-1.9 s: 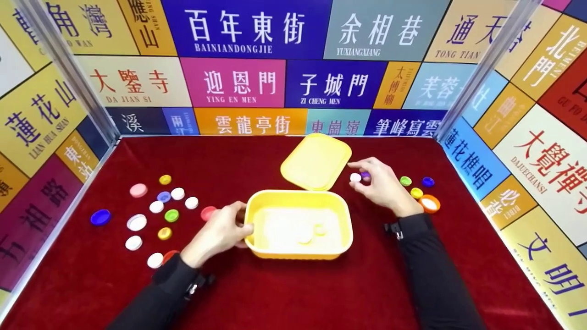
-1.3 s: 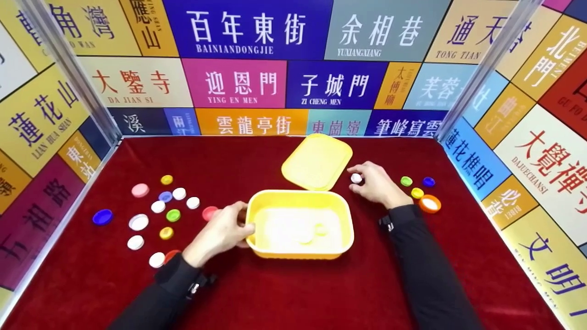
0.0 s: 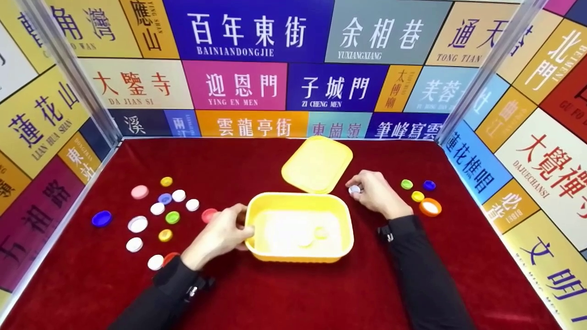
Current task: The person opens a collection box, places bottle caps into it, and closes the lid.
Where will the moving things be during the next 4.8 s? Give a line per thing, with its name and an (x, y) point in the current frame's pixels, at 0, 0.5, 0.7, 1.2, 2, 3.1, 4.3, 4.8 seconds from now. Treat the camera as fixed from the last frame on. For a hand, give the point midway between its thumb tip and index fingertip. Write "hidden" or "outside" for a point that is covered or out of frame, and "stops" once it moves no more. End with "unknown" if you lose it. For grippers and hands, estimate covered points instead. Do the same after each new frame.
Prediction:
small white bottle cap: (354, 190) (351, 184) (345, 184) (331, 196) (314, 220) stops
right hand: (355, 185) (349, 181) (343, 180) (330, 194) (319, 212) (329, 187) (362, 172) (360, 178)

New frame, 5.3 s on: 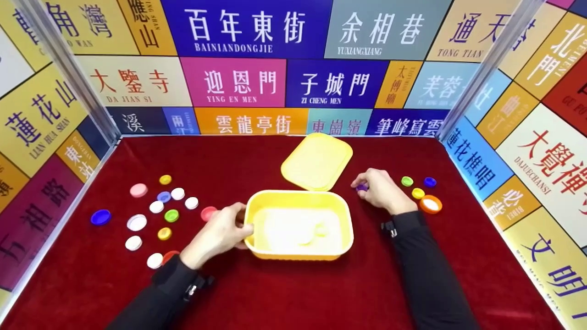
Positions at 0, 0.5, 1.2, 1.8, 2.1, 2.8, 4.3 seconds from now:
purple bottle cap: (362, 187) (362, 187) (348, 180) (329, 205) (326, 215) hidden (330, 223)
right hand: (361, 186) (360, 184) (345, 178) (329, 204) (326, 215) (327, 216) (378, 171)

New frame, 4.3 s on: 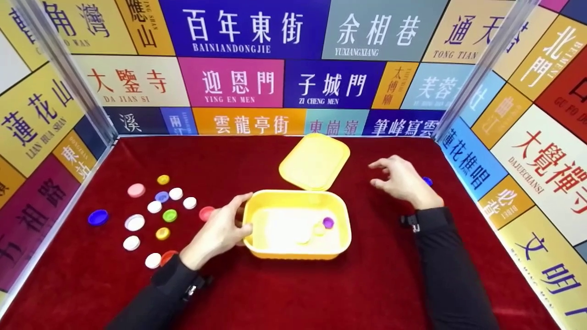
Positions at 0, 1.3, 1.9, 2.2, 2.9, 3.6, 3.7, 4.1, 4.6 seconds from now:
small green bottle cap: hidden (399, 180) (390, 180) (379, 179) (343, 194) (326, 230) (325, 236) stops
right hand: (376, 171) (401, 176) (390, 176) (378, 176) (342, 192) (327, 230) (327, 229) (327, 223) (334, 209)

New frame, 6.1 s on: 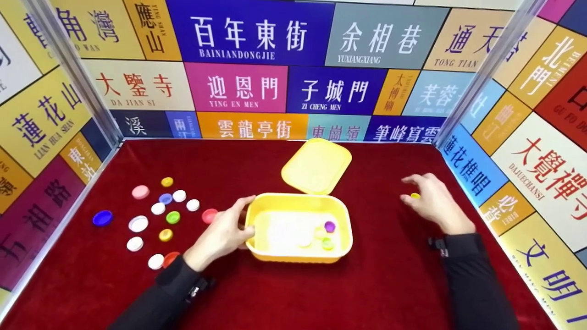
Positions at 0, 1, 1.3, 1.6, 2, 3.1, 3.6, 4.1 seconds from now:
large orange bottle cap with white center: hidden (425, 209) (423, 207) (418, 203) (400, 197) (321, 220) (319, 235) (320, 235)
right hand: (407, 185) (426, 202) (422, 200) (416, 197) (398, 192) (321, 219) (321, 224) (324, 216)

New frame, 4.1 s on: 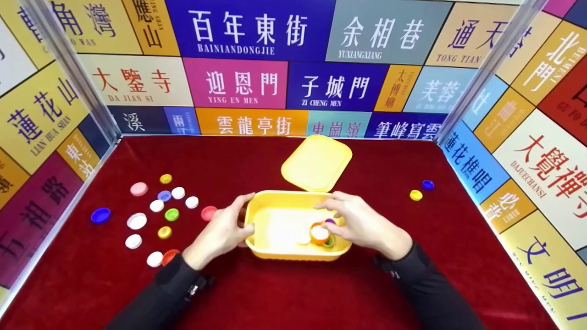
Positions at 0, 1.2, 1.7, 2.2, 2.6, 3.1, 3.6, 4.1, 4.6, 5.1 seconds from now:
small yellow bottle cap: (415, 195) (415, 195) (415, 195) (415, 195) (416, 195) (410, 194) (387, 186) (361, 189) (339, 202) (333, 211)
right hand: (324, 214) (369, 178) (399, 175) (414, 183) (415, 189) (409, 188) (387, 182) (359, 185) (338, 199) (332, 210)

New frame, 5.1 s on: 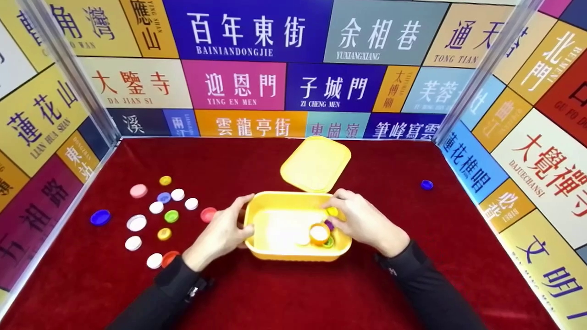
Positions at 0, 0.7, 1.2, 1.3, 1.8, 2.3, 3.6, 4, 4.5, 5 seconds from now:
small dark blue bottle cap: (427, 184) (427, 184) (427, 184) (427, 184) (427, 184) (427, 184) (422, 184) (417, 186) (405, 184) (383, 185)
right hand: (331, 211) (331, 210) (334, 204) (335, 202) (350, 187) (379, 176) (418, 179) (417, 181) (404, 178) (384, 180)

